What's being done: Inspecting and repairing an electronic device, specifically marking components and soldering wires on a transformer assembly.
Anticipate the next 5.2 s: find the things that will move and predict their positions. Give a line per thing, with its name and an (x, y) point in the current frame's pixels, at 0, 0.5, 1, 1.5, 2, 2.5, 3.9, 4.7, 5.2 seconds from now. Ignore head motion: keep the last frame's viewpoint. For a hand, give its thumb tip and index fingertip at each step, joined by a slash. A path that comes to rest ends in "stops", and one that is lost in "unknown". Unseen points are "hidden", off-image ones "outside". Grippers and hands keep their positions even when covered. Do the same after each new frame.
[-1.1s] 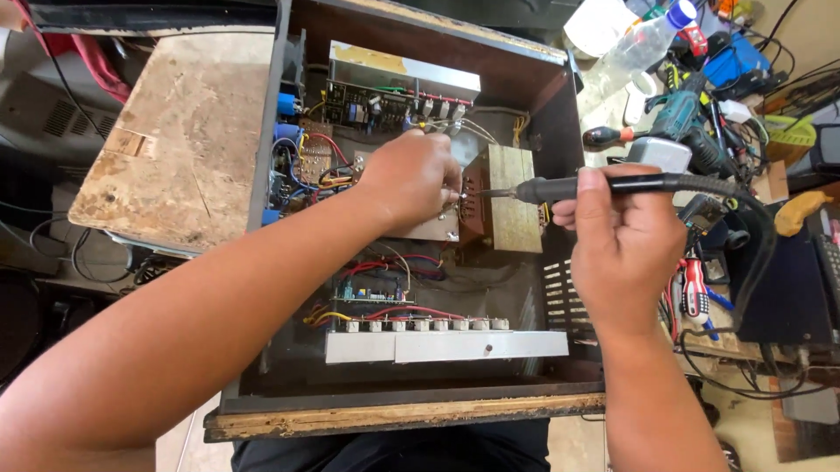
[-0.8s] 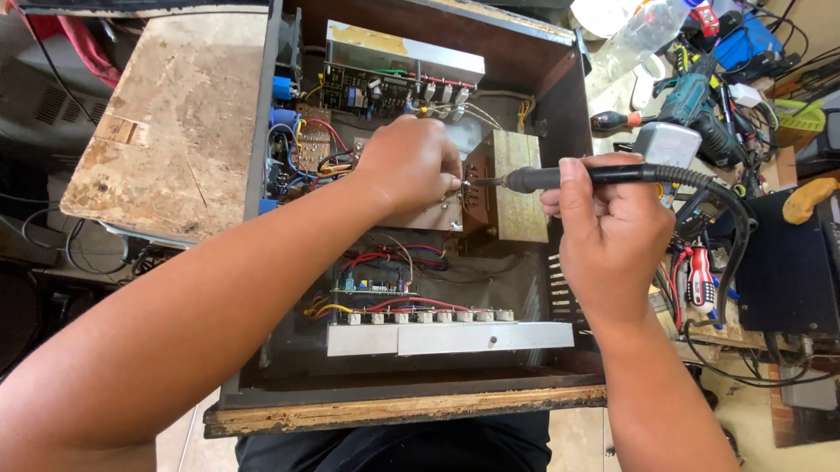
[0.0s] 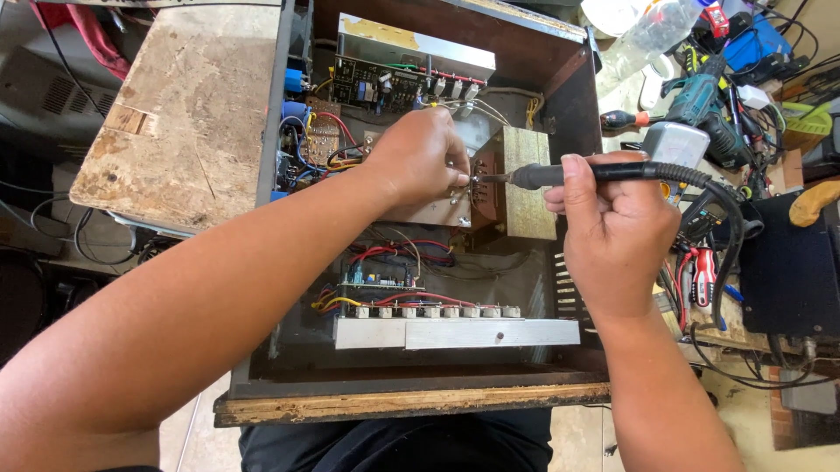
black soldering iron: (567, 174) (570, 175) (565, 177) (563, 180) (562, 179) (563, 181) (589, 178) (764, 273) (820, 303)
right hand: (574, 162)/(578, 170) (576, 162)/(577, 172) (568, 166)/(570, 176) (568, 169)/(569, 179) (567, 167)/(567, 178) (566, 169)/(568, 180) (597, 165)/(599, 174) unknown

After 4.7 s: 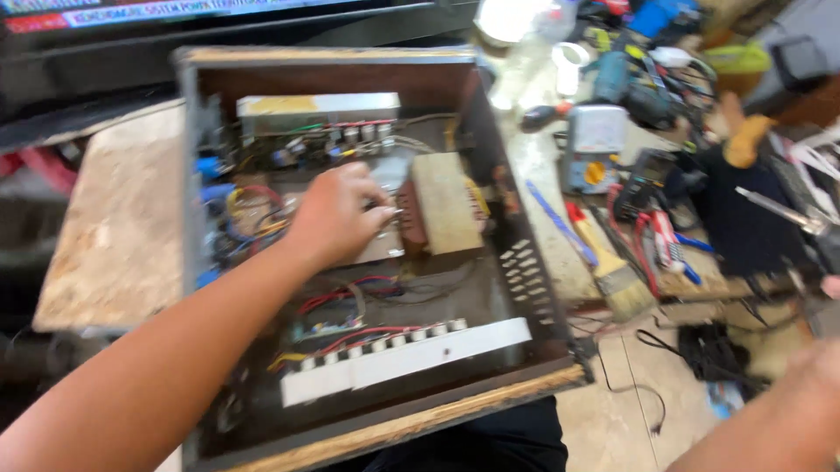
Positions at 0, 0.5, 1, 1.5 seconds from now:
black soldering iron: (693, 225) (775, 236) (706, 190) (711, 183)

